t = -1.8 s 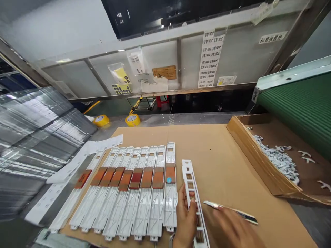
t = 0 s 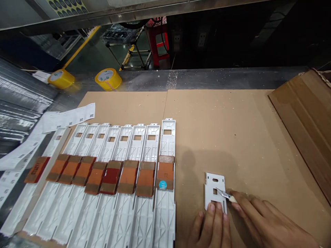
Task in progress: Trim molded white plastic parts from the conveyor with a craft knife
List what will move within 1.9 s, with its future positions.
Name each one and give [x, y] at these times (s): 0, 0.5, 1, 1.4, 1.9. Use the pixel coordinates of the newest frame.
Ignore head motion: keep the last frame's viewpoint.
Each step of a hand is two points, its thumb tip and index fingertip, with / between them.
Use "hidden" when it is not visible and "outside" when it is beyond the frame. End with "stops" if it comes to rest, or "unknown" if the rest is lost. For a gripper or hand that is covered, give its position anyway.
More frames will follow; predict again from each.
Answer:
craft knife: [256, 214] [268, 208] [245, 177] [230, 158] [261, 157]
left hand: outside/[226, 214] [229, 245]/[226, 215] [221, 235]/[226, 215] [221, 228]/[227, 216] [232, 245]/[227, 216]
right hand: [249, 215]/[232, 197] [252, 202]/[236, 192] unknown

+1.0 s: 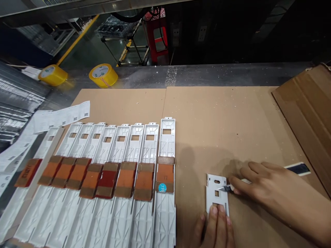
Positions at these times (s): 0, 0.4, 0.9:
craft knife: [248, 179] [233, 159] [268, 159]
left hand: [224, 239]/[228, 218] [223, 232]/[230, 219] outside/[230, 219]

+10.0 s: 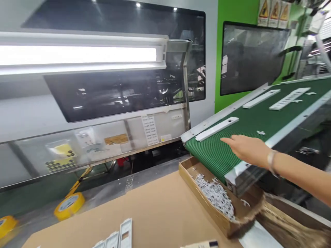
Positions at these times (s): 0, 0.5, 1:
white plastic strip with square hole: [217, 129] [187, 165] outside

